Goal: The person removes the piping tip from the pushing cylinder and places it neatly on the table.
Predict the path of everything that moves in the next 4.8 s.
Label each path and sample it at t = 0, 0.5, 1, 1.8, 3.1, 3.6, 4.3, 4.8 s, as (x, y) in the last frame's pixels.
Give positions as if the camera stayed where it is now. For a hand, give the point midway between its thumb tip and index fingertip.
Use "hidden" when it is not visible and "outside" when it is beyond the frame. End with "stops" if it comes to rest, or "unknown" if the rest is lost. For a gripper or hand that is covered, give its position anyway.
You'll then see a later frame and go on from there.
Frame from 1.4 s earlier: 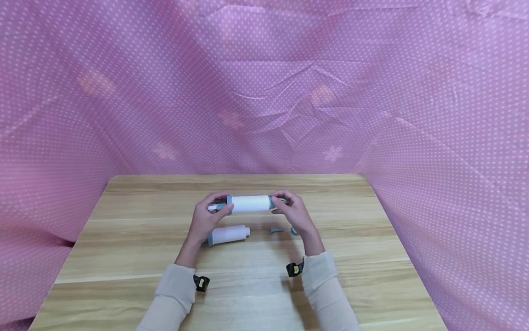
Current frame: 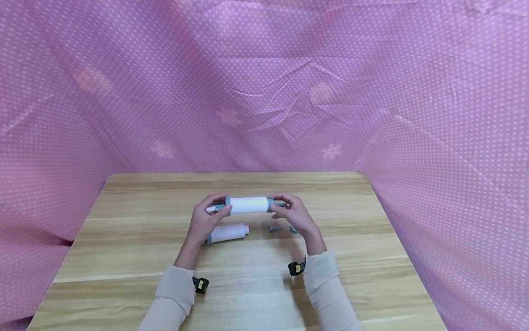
white piping cylinder with teal collar: (240, 205) (241, 204) (241, 204) (241, 206) (228, 205) (219, 201) stops
left hand: (226, 201) (227, 200) (227, 200) (227, 201) (213, 198) (206, 194) stops

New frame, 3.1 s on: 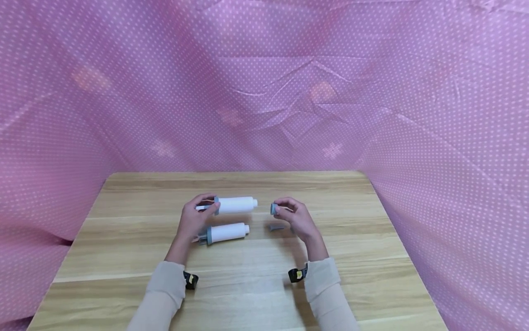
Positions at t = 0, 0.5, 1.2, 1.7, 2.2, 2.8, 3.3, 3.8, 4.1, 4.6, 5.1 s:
white piping cylinder with teal collar: (228, 205) (219, 201) (217, 200) (217, 201) (220, 206) stops
teal screw ring: (274, 209) (274, 210) (271, 211) (269, 208) (267, 205) (262, 206) (259, 205) (257, 206) (258, 206) (258, 210) (262, 214)
teal piping tip: (283, 208) (284, 209) (281, 210) (279, 207) (277, 205) (272, 206) hidden hidden hidden (265, 211) (270, 214)
left hand: (214, 198) (206, 194) (206, 194) (206, 193) (216, 189) (248, 201) (254, 203) (253, 202) (254, 204) (253, 207) (258, 210)
right hand: (271, 206) (272, 207) (269, 208) (267, 204) (265, 203) (259, 202) (256, 203) (257, 206) (258, 210) (266, 212) (274, 214)

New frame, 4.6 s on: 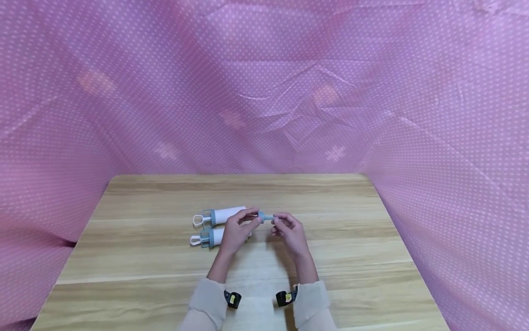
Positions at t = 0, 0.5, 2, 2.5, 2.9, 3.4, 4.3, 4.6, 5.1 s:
teal screw ring: (261, 216) (266, 220) (269, 223) (269, 222) stops

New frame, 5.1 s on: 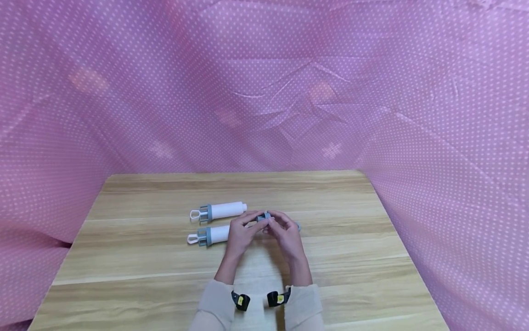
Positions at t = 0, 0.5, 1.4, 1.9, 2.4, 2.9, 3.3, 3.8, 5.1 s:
teal screw ring: (268, 216) (269, 215) (277, 211) (284, 206) (287, 201) (287, 198) (288, 197) (288, 198) (287, 204)
teal piping tip: (263, 218) (264, 216) (263, 213) (263, 209) (263, 204) (266, 203) (267, 199) (270, 198) (274, 206)
left hand: (262, 215) (263, 214) (258, 209) (257, 205) (258, 202) (259, 199) (260, 196) (265, 196) (269, 202)
right hand: (264, 216) (267, 214) (274, 209) (281, 205) (284, 200) stops

